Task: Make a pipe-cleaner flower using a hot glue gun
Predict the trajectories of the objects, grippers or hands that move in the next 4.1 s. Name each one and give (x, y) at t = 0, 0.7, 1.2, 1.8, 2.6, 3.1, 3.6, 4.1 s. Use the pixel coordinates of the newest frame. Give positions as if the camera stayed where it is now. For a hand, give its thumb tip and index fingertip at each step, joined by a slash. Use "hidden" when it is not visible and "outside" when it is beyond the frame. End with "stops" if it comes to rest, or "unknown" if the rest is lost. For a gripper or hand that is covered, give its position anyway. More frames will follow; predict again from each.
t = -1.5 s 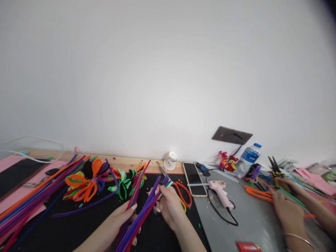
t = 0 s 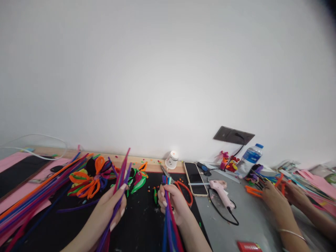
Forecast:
bundle of multicolored pipe cleaners: (169, 224) (141, 217) (143, 212) (140, 211) stops
left hand: (129, 184)/(126, 198) (147, 203)/(150, 200) (149, 207)/(148, 210) (148, 205)/(145, 217) unknown
right hand: (163, 185)/(164, 194) (149, 194)/(144, 198) (147, 193)/(145, 195) (147, 195)/(143, 198) (149, 191)/(145, 197) (150, 191)/(147, 196) (150, 189)/(146, 195) (150, 190)/(146, 198)

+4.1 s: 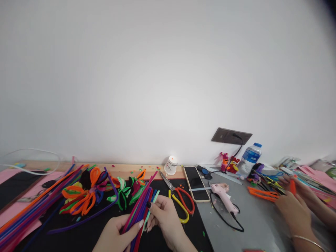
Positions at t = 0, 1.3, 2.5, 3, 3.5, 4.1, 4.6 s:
bundle of multicolored pipe cleaners: (138, 224) (143, 223) (146, 217) (146, 218) (144, 219) (143, 221) (143, 223)
right hand: (148, 201)/(145, 210) (149, 202)/(147, 208) (155, 195)/(155, 201) (156, 194)/(154, 200) (156, 194)/(154, 201) (152, 199)/(149, 205) (151, 201)/(150, 206)

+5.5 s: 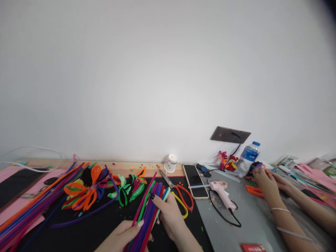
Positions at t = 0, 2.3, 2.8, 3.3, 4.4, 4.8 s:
bundle of multicolored pipe cleaners: (146, 218) (150, 220) (154, 223) (152, 222) (144, 225) (146, 228)
right hand: (153, 194)/(151, 198) (160, 188)/(159, 189) (162, 187)/(160, 192) (170, 181)/(169, 190) (169, 181)/(167, 190) (164, 184)/(161, 193)

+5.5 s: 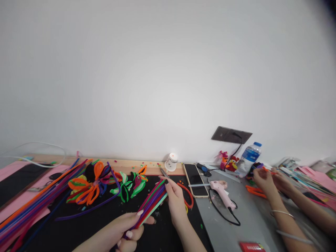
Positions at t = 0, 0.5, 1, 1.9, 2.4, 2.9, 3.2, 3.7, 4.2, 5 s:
bundle of multicolored pipe cleaners: (143, 215) (143, 221) (139, 216) (141, 208) (146, 199) (137, 202) (144, 217) (145, 218) (145, 215) (149, 210)
left hand: (148, 210)/(151, 221) (146, 217)/(149, 238) (142, 212)/(135, 229) (143, 216)/(143, 214) (151, 204)/(148, 206) (157, 180)/(149, 190) (157, 185)/(150, 187) (155, 192)/(157, 189) (163, 181)/(161, 179) (159, 172)/(161, 169)
right hand: (166, 181)/(161, 178) (159, 186)/(162, 193) (166, 185)/(166, 183) (161, 204)/(154, 204) (164, 200)/(158, 200) (151, 196)/(148, 202) (154, 195)/(149, 211) (148, 200)/(146, 219) (148, 200)/(146, 219) (151, 194)/(146, 191)

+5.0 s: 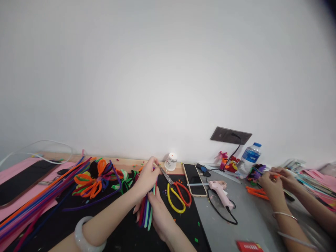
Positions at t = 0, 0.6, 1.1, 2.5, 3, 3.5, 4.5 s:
bundle of multicolored pipe cleaners: (147, 204) (156, 194) (158, 195) (158, 193) (157, 193) (156, 193) (158, 182)
left hand: (157, 170)/(159, 166) (161, 161)/(166, 164) (164, 173)/(167, 173) (163, 166)/(165, 171) (162, 164)/(159, 175) (158, 159)/(158, 174) (164, 172)/(165, 183)
right hand: (149, 189)/(145, 188) (152, 190)/(154, 206) unknown

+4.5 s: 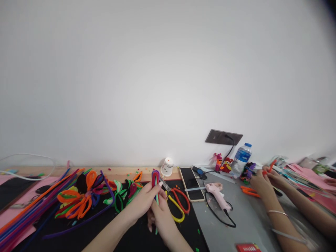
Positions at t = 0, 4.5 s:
bundle of multicolored pipe cleaners: (155, 193) (142, 181)
scissors with red and yellow handles: (174, 196) (164, 199)
left hand: (161, 181)/(162, 193) (147, 168)/(146, 184)
right hand: (150, 194)/(147, 194) (163, 200)/(151, 207)

